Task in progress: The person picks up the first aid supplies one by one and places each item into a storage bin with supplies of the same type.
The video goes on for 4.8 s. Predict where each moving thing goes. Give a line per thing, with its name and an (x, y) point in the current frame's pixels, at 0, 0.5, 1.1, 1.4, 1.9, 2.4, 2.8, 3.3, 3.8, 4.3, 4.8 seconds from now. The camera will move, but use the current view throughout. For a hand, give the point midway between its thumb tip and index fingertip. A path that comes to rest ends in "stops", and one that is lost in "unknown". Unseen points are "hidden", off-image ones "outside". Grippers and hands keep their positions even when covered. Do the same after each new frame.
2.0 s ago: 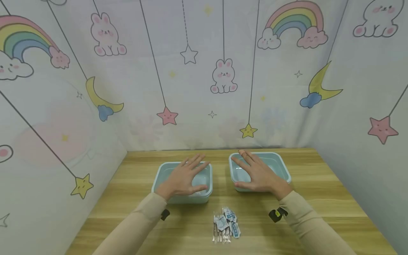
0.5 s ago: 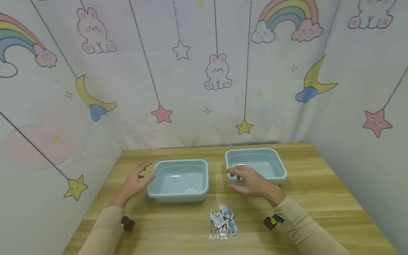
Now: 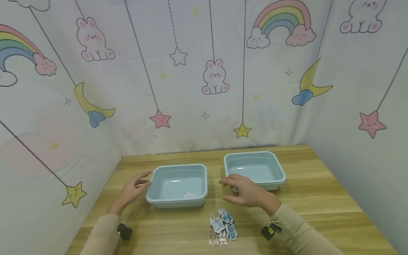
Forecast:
right hand: (217, 189) (212, 197) (208, 207) (207, 209) (208, 213) (209, 217) (210, 220) (210, 224) stops

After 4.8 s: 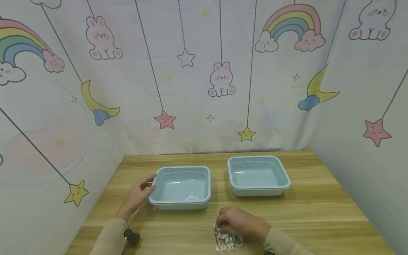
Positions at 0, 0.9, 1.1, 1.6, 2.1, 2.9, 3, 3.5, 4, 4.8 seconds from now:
white and blue alcohol wipe packet: (223, 232) (224, 231) (224, 230) (225, 227) (225, 221) (223, 202) (222, 199) (220, 191) (216, 187) (211, 181)
right hand: (215, 228) (216, 225) (216, 224) (217, 221) (218, 214) (217, 196) (217, 194) (215, 186) (212, 181) (207, 177)

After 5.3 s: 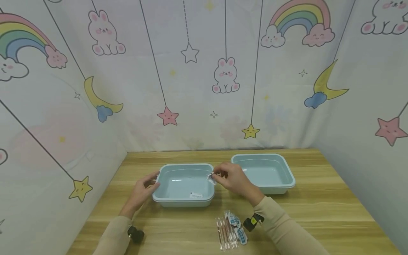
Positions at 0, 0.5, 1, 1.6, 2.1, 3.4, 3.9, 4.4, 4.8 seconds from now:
white and blue alcohol wipe packet: (212, 178) (210, 178) (207, 179) (205, 193) stops
right hand: (209, 174) (207, 173) (204, 174) (208, 174) (212, 175) (227, 192) (230, 197) stops

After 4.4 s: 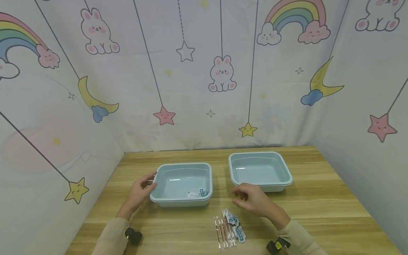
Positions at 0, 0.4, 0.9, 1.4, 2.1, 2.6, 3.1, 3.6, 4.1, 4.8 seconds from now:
right hand: (228, 197) (229, 197) (230, 202) (227, 208) (227, 213) (228, 215) stops

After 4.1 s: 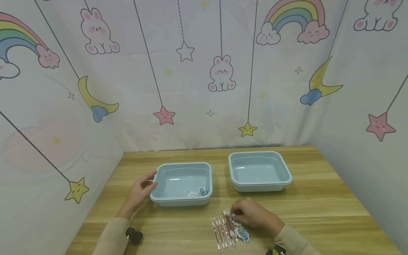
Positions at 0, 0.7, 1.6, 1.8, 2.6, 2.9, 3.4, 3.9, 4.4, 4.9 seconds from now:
white and blue alcohol wipe packet: (237, 220) (237, 220) (236, 216) (235, 214) (229, 211) (228, 208) (224, 205) (222, 199) (219, 195) (215, 194)
right hand: (228, 216) (229, 215) (228, 211) (227, 210) (223, 207) (222, 205) (219, 202) (217, 195) (214, 192) (210, 190)

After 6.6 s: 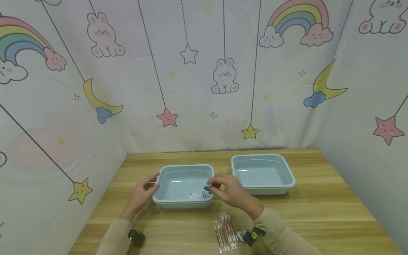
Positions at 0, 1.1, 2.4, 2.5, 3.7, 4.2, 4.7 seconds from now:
white and blue alcohol wipe packet: (208, 189) (203, 183) (201, 195) stops
right hand: (205, 185) (200, 179) (203, 179) (203, 179) (213, 185) (218, 191) (223, 196)

